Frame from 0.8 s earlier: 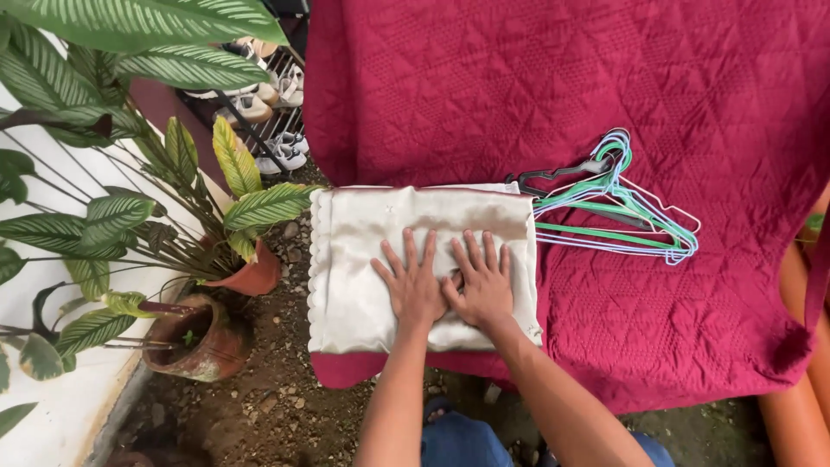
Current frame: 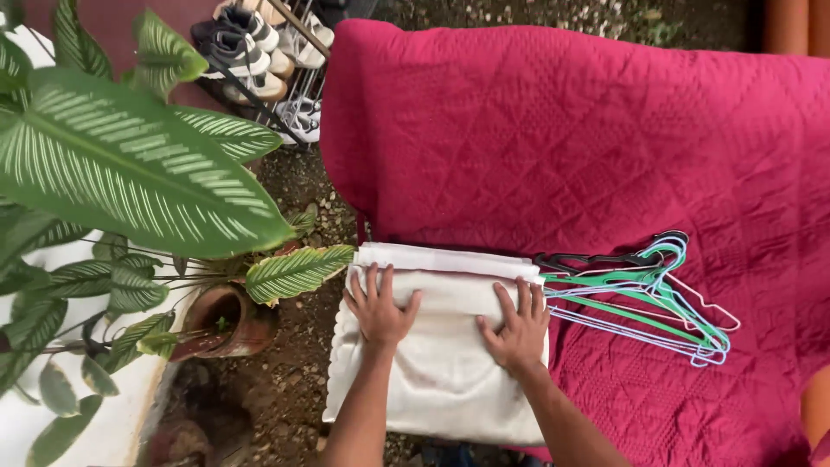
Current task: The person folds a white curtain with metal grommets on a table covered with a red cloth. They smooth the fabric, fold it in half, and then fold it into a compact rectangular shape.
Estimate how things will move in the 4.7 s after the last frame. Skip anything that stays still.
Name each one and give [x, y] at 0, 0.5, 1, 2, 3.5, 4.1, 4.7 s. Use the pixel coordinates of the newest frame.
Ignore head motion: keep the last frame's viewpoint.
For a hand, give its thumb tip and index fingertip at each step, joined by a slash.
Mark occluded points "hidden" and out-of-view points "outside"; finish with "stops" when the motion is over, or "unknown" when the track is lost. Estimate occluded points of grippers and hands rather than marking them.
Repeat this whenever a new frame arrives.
cream-white folded curtain with scalloped edge: [438, 353] [434, 341] [435, 348] [439, 353] [436, 326] [437, 321] [438, 333]
left hand: [419, 290]/[390, 266] [419, 286]/[392, 261] [403, 306]/[421, 269] [419, 313]/[421, 276] [422, 275]/[436, 257] [456, 286]/[453, 235] [438, 282]/[423, 236]
right hand: [478, 318]/[495, 284] [476, 318]/[497, 285] [479, 322]/[497, 288] [476, 328]/[487, 285] [467, 281]/[471, 260] [460, 283]/[473, 248] [482, 260]/[498, 247]

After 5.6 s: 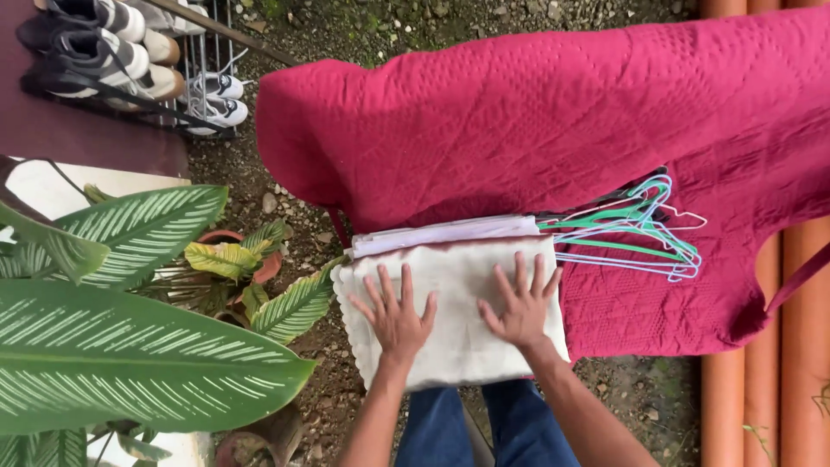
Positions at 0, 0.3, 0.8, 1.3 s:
left hand: [433, 294]/[407, 264] [429, 308]/[402, 281] [479, 366]/[455, 336] outside/[693, 417]
right hand: [478, 303]/[491, 265] [472, 312]/[472, 277] [593, 357]/[603, 320] outside/[718, 428]

